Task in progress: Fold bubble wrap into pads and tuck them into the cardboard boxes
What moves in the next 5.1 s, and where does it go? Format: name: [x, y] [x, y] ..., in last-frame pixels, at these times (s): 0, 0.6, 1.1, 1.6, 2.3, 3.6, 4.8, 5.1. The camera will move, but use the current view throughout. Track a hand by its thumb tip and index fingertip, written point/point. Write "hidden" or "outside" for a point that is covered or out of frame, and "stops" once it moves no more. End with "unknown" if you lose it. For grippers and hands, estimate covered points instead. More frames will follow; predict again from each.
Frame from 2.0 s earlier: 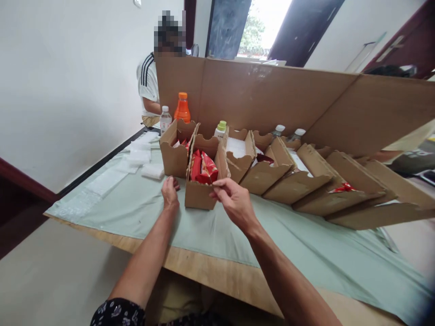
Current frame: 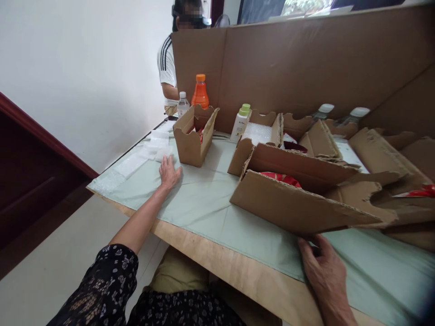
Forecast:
bubble wrap strip: [168, 159] [209, 213] [251, 259] [270, 264] [281, 263] [256, 242] [252, 241] [252, 241]
left hand: [179, 168]/[172, 157] [192, 206]/[193, 201] [225, 243]/[230, 238] [242, 261]/[241, 258] [233, 250]/[238, 228] [225, 240]/[234, 232] [219, 237]/[227, 231] [219, 237]/[228, 232]
right hand: [300, 237]/[302, 234] [313, 247]/[313, 236] [269, 241]/[261, 238] [307, 240]/[300, 236] [326, 259]/[321, 255] [256, 248]/[255, 236] [287, 259]/[289, 255] [282, 263]/[284, 255]

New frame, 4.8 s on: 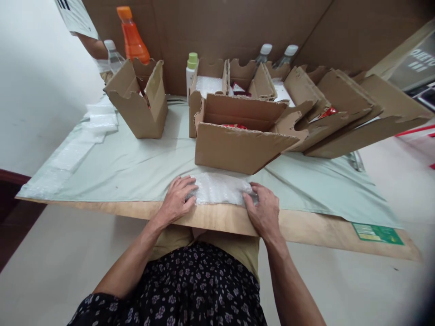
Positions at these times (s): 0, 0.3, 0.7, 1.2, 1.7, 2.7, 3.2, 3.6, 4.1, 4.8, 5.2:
bubble wrap strip: [217, 188] [217, 188] [214, 187] [202, 186] [205, 184] [204, 184] [229, 183] [231, 190] [227, 192] [232, 207] [240, 209]
left hand: [192, 195]/[198, 188] [192, 195]/[198, 188] [191, 195]/[198, 188] [191, 193]/[197, 186] [191, 193]/[198, 185] [193, 191]/[197, 187] [192, 194]/[198, 189] [194, 191]/[201, 188] [183, 187]/[191, 183] [191, 187]/[192, 188] [197, 185]/[198, 182]
right hand: [246, 193]/[247, 189] [242, 197]/[244, 190] [237, 194]/[235, 187] [213, 198]/[209, 191] [221, 189]/[217, 186] [212, 196]/[210, 186] [263, 178]/[261, 174] [260, 192]/[263, 186] [254, 205]/[264, 189] [264, 226]/[265, 223] [276, 229]/[276, 210]

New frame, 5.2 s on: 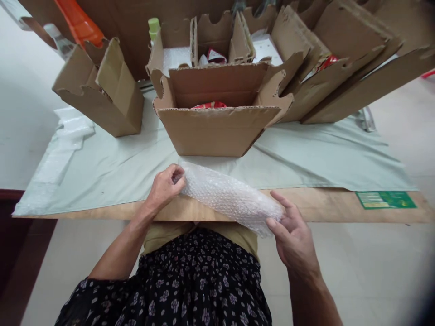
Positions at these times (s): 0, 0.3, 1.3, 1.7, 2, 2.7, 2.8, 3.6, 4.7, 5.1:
bubble wrap strip: [228, 197] [237, 194] [224, 199] [208, 205] [205, 186] [205, 183] [206, 186] [203, 193] [302, 35] [267, 79]
left hand: [181, 177]/[182, 175] [205, 184]/[213, 173] [188, 174]/[194, 169] [207, 196]/[215, 190] [190, 206]/[199, 184] [202, 213]/[204, 201] [201, 213]/[204, 206] [192, 190]/[193, 183] [185, 125]/[186, 92] [185, 129]/[196, 126]
right hand: [265, 213]/[267, 191] [252, 200]/[265, 177] [253, 220]/[253, 200] [222, 239]/[225, 215] [227, 227]/[222, 200] [220, 205]/[212, 203] [219, 203]/[212, 203] [211, 201]/[208, 192] [321, 47]/[317, 35] [228, 113]/[233, 111]

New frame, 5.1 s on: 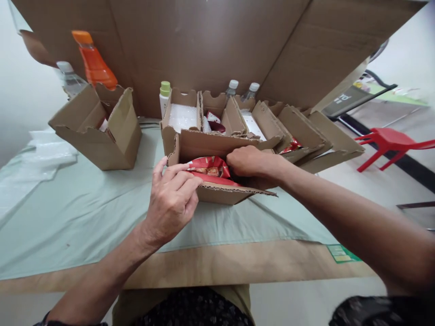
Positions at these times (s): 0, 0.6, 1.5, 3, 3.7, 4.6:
cardboard box with red snack bags: [217, 170] [218, 171] [192, 211] [142, 173] [147, 169] [141, 135]
bubble wrap strip: [262, 159] [238, 169] [218, 205] [158, 191] [163, 189] hidden
left hand: [191, 186]/[203, 185] [193, 190]/[186, 167] [156, 255]/[138, 225] [118, 218]/[131, 186] [145, 214]/[127, 191] [131, 162]/[129, 166]
right hand: [222, 166]/[228, 166] [243, 194]/[242, 189] [221, 242]/[227, 232] [167, 208]/[172, 202] [168, 208]/[172, 200] [163, 184]/[160, 168]

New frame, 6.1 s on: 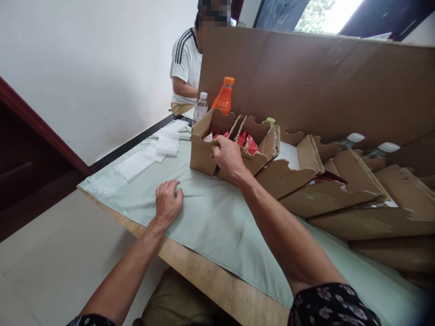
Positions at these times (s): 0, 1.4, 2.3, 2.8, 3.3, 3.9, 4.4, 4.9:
cardboard box with red packets: [211, 143] [345, 232] stops
long bubble wrap strip: [168, 143] [168, 143] [169, 141] [225, 237] [248, 260] [261, 273] [257, 265] [271, 279]
left hand: [179, 189]/[181, 183] [252, 234]/[258, 209] [169, 150]/[171, 149] [247, 265]/[251, 245] [230, 250]/[231, 234] [232, 253]/[234, 252] [199, 232]/[192, 223] [248, 275]/[254, 247]

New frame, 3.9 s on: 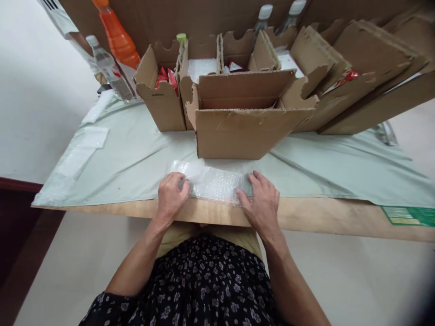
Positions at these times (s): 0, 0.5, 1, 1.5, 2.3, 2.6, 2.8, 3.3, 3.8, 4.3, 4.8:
long bubble wrap strip: [212, 183] [200, 178] [211, 182] [212, 182] [213, 183] [213, 183] [214, 184] [219, 190] [171, 182] [169, 181] [169, 168]
left hand: [184, 181]/[186, 180] [146, 179]/[141, 177] [192, 188]/[189, 166] [181, 188]/[175, 173] [173, 193]/[174, 185] [169, 190]/[174, 187] [170, 191]/[173, 187] [162, 182]/[163, 181] [160, 126]/[164, 123] [163, 193]/[174, 185] [161, 186]/[158, 170]
right hand: [239, 187]/[243, 175] [258, 185]/[260, 181] [240, 188]/[249, 166] [247, 195]/[250, 180] [253, 196]/[251, 187] [255, 200]/[251, 193] [261, 187]/[256, 183] [267, 183]/[267, 185] [187, 236]/[175, 226] [182, 231]/[174, 214] [181, 196]/[179, 182]

